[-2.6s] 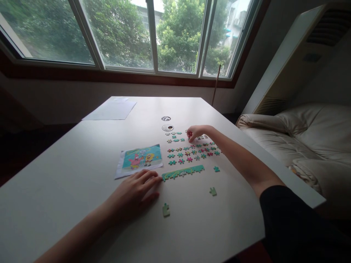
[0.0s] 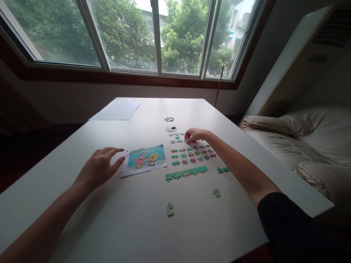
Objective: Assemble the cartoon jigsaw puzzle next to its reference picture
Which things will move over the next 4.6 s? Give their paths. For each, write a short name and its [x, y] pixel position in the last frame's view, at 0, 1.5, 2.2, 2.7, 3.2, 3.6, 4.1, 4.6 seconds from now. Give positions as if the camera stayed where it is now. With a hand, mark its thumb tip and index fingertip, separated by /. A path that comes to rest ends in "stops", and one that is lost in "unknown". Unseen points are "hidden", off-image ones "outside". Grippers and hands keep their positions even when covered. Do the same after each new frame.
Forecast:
teal jigsaw piece: [186, 140] [232, 160] [232, 167] stops
teal jigsaw piece: [182, 134] [182, 134] [182, 134] [182, 134] [182, 134] [182, 134] [186, 135] [229, 174]
right hand: [187, 145]/[185, 141] [234, 162]/[234, 160] [231, 166]/[230, 163] [191, 139]/[190, 138] [182, 138]/[182, 134] [181, 136]/[182, 134] [188, 138]/[187, 136] [232, 178]/[231, 176]

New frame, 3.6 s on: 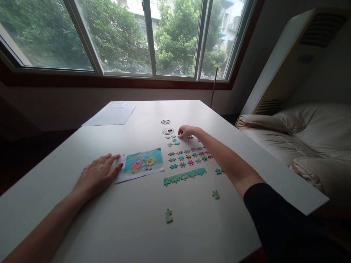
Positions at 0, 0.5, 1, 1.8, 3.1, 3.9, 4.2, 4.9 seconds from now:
teal jigsaw piece: [179, 136] [184, 137] [228, 175] [222, 178] stops
teal jigsaw piece: [177, 143] [177, 143] [177, 143] [177, 143] [178, 144] [233, 177] stops
right hand: [178, 138]/[179, 136] [185, 140]/[184, 138] [230, 179]/[230, 177] [219, 170]/[219, 170] [179, 147]/[180, 144] [237, 178]/[236, 177] [236, 178]/[233, 176] [229, 164]/[228, 164]

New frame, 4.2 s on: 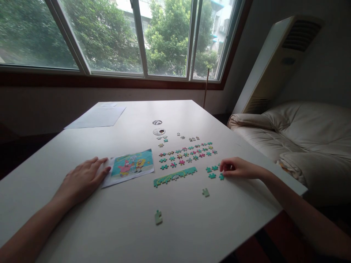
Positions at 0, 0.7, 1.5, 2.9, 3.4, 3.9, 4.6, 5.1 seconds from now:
teal jigsaw piece: [166, 140] [166, 140] [166, 141] [169, 143] [207, 155] [224, 172] stops
left hand: [107, 166]/[104, 159] [108, 166]/[105, 159] [104, 170]/[105, 163] [107, 179]/[110, 171] [107, 179]/[111, 171] [107, 178]/[112, 170] [139, 194]/[143, 195] [138, 204]/[143, 206]
right hand: [223, 176]/[221, 174] [217, 162]/[216, 162] [167, 144]/[165, 143] [168, 146]/[170, 143] [208, 159]/[208, 156] [224, 173]/[223, 172] [192, 142]/[191, 142] [176, 136]/[176, 133]

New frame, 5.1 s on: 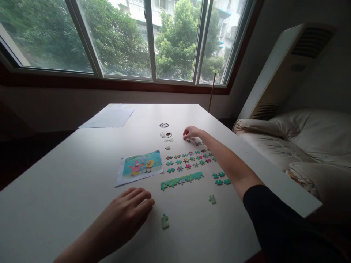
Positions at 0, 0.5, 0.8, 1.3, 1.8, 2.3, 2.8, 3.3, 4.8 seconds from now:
pale green jigsaw piece: [185, 137] [183, 139] [184, 141] [184, 142] [184, 142] [184, 142] [180, 140] [177, 141] [177, 141]
pale green jigsaw piece: [189, 141] [189, 141] [189, 141] [189, 141] [189, 141] [189, 141] [185, 140] [181, 139] [183, 142]
green and pink jigsaw piece: [197, 144] [197, 144] [197, 144] [197, 144] [193, 145] [175, 147] stops
green and pink jigsaw piece: hidden hidden hidden [204, 143] [198, 144] [181, 146] [182, 146] stops
left hand: [150, 206]/[154, 209] [150, 208]/[154, 213] [149, 209]/[154, 213] [151, 210]/[155, 214] [150, 210]/[153, 217] [150, 211]/[152, 217] [149, 211]/[151, 218] [149, 211]/[152, 218] [153, 235]/[168, 230]
right hand: [184, 139]/[184, 137] [183, 141]/[181, 139] [185, 142]/[184, 141] [203, 147]/[200, 143] [192, 152]/[191, 148] [172, 154]/[174, 149] [176, 146]/[179, 144] [184, 145]/[183, 142] [230, 177]/[228, 170]

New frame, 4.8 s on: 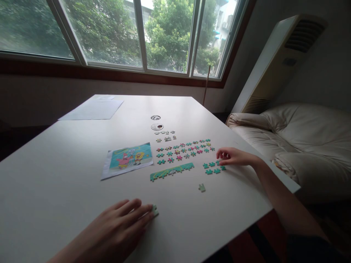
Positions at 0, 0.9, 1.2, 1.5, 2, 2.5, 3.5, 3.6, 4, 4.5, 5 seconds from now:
teal jigsaw piece: [212, 164] [212, 164] [213, 165] [208, 163] [201, 167] [200, 169] [195, 193] [195, 193] [195, 191] [192, 192] [189, 192]
left hand: [140, 225]/[156, 219] [144, 229]/[158, 220] [146, 230]/[159, 219] [145, 229]/[158, 216] [145, 227]/[158, 217] [143, 227]/[158, 217] [194, 238]/[197, 216] [197, 238]/[198, 213] [197, 225]/[201, 198] [194, 224]/[193, 195] [202, 250]/[204, 212]
right hand: [219, 166]/[218, 160] [214, 166]/[215, 162] [214, 166]/[216, 164] [210, 166]/[210, 162] [204, 171]/[203, 167] [204, 170]/[198, 168] [199, 183]/[201, 183] [202, 184]/[203, 183] [204, 192]/[204, 186] [204, 192]/[204, 186] [193, 192]/[190, 189]

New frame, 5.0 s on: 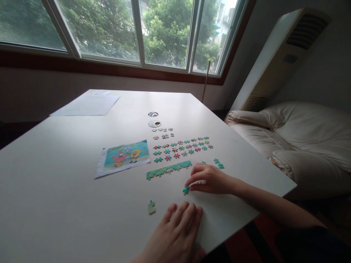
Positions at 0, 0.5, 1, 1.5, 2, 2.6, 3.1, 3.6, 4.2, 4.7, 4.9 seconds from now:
teal jigsaw piece: [186, 190] [195, 179] [194, 179] [202, 181] [197, 184] [196, 185] [195, 181] stops
left hand: [198, 247]/[201, 210] [203, 237]/[207, 206] [209, 239]/[207, 206] [203, 237]/[205, 206] [204, 234]/[204, 205] [203, 234]/[203, 207] [201, 241]/[207, 211] [201, 240]/[207, 212] [207, 242]/[207, 207] [207, 238]/[204, 199] [207, 238]/[203, 197]
right hand: [190, 190]/[187, 187] [197, 182]/[195, 179] [198, 180]/[198, 178] [203, 181]/[203, 181] [199, 182]/[196, 182] [196, 181]/[195, 181] [197, 178]/[196, 179] [201, 176]/[197, 177] [222, 168]/[218, 164] [225, 171]/[221, 164] [224, 169]/[222, 163]

